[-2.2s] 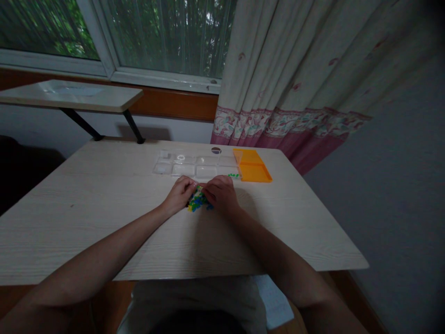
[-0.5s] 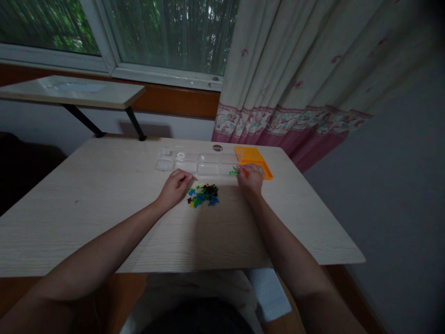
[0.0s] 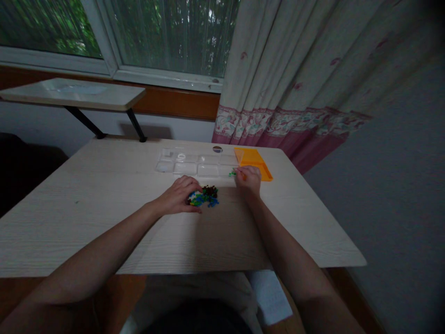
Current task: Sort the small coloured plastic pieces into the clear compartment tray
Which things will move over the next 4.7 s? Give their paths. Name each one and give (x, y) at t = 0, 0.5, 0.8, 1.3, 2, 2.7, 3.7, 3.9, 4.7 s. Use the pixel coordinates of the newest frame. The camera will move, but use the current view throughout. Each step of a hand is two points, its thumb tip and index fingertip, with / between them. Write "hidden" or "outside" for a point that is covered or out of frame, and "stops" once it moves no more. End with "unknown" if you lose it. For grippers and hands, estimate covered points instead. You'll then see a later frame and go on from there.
small green plastic piece: hidden hidden hidden hidden hidden (194, 192) (201, 187) (201, 188) (238, 170)
left hand: (200, 211)/(201, 194) (203, 204)/(199, 192) (203, 199)/(198, 192) (196, 196)/(195, 193) (197, 201)/(197, 197) (199, 200)/(196, 197) (202, 187)/(199, 192) (201, 186)/(199, 192) (192, 182)/(191, 186)
right hand: (237, 171)/(235, 170) (217, 186)/(218, 184) (213, 207)/(212, 196) (214, 194)/(214, 194) (214, 190)/(215, 193) (214, 191)/(214, 194) (204, 192)/(201, 190) (204, 192)/(201, 190) (243, 169)/(241, 168)

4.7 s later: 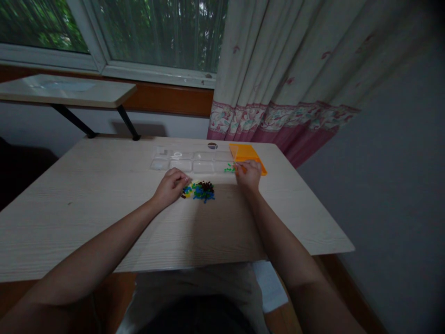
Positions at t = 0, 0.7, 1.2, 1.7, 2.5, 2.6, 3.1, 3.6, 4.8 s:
left hand: (188, 178)/(187, 183) (190, 180)/(189, 184) (193, 188)/(194, 186) (195, 195)/(195, 190) (195, 195)/(196, 191) (195, 194)/(195, 191) (197, 192)/(196, 191) (191, 180)/(191, 181) (195, 181)/(194, 184)
right hand: (238, 164)/(237, 164) (234, 166)/(233, 167) (233, 166)/(232, 167) (232, 166)/(231, 167) (232, 166)/(230, 168) (232, 166)/(230, 167) (230, 167)/(228, 169) (218, 172)/(216, 173) (200, 186)/(199, 185)

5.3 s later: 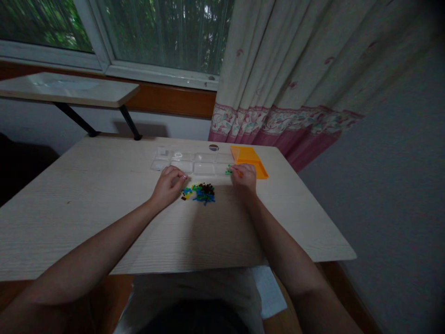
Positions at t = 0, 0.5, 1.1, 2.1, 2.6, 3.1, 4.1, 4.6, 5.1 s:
small green plastic piece: hidden hidden hidden hidden (187, 186) (195, 184) stops
left hand: (185, 176)/(185, 180) (186, 177)/(185, 181) (187, 186)/(187, 187) (185, 189)/(186, 188) (186, 187)/(186, 187) (193, 184)/(192, 186) stops
right hand: (232, 168)/(230, 168) (236, 168)/(234, 168) (234, 168)/(232, 167) (233, 168)/(230, 168) (232, 168)/(229, 168) (201, 190)/(198, 185) (198, 190)/(197, 188) stops

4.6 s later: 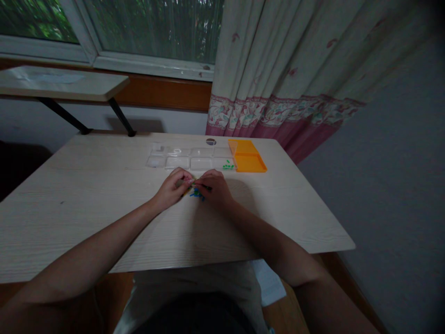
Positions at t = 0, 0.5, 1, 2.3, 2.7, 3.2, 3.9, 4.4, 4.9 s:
small green plastic piece: (194, 181) (194, 181) (194, 180) (226, 164) hidden hidden hidden hidden hidden
left hand: (193, 181)/(192, 182) (193, 180)/(191, 181) (190, 178)/(190, 180) (186, 178)/(187, 180) (184, 190)/(184, 189) stops
right hand: (193, 186)/(192, 184) (195, 185)/(193, 184) (196, 184)/(195, 183) (229, 163)/(227, 163) stops

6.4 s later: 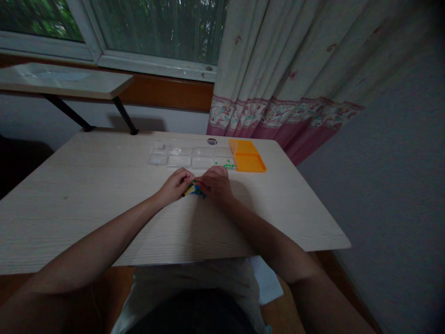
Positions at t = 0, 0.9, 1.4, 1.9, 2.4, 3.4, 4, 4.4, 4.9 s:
small green plastic piece: (194, 179) (195, 179) (226, 162) (232, 163) hidden hidden hidden hidden hidden
left hand: (194, 178)/(193, 182) (194, 179)/(197, 182) (184, 170)/(188, 169) (182, 171)/(187, 169) (188, 185)/(188, 183) (188, 188)/(190, 187) (190, 184)/(190, 183) (194, 180)/(193, 181) (194, 181)/(194, 184)
right hand: (196, 183)/(195, 180) (198, 182)/(198, 184) (228, 162)/(226, 163) (235, 162)/(233, 161) (233, 161)/(232, 161) (232, 162)/(230, 161) (223, 166)/(221, 165) (199, 184)/(195, 178) (199, 184)/(197, 184)

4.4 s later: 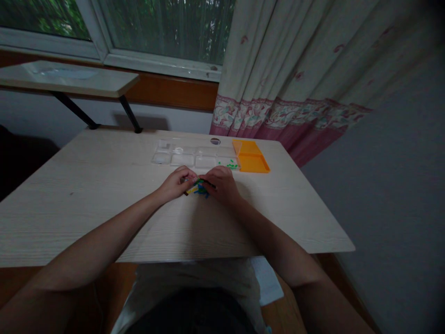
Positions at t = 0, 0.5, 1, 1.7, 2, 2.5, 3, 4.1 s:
small green plastic piece: (198, 177) (200, 179) (216, 168) (236, 164) hidden hidden hidden hidden
left hand: (197, 179)/(196, 181) (197, 180)/(197, 183) (188, 171)/(190, 173) (184, 169)/(187, 170) (187, 172)/(187, 173) (187, 179)/(189, 177) (187, 180)/(190, 179) (185, 183)/(190, 181)
right hand: (202, 183)/(199, 177) (203, 183)/(200, 183) (219, 169)/(217, 169) (239, 162)/(237, 162) (239, 162)/(237, 161) stops

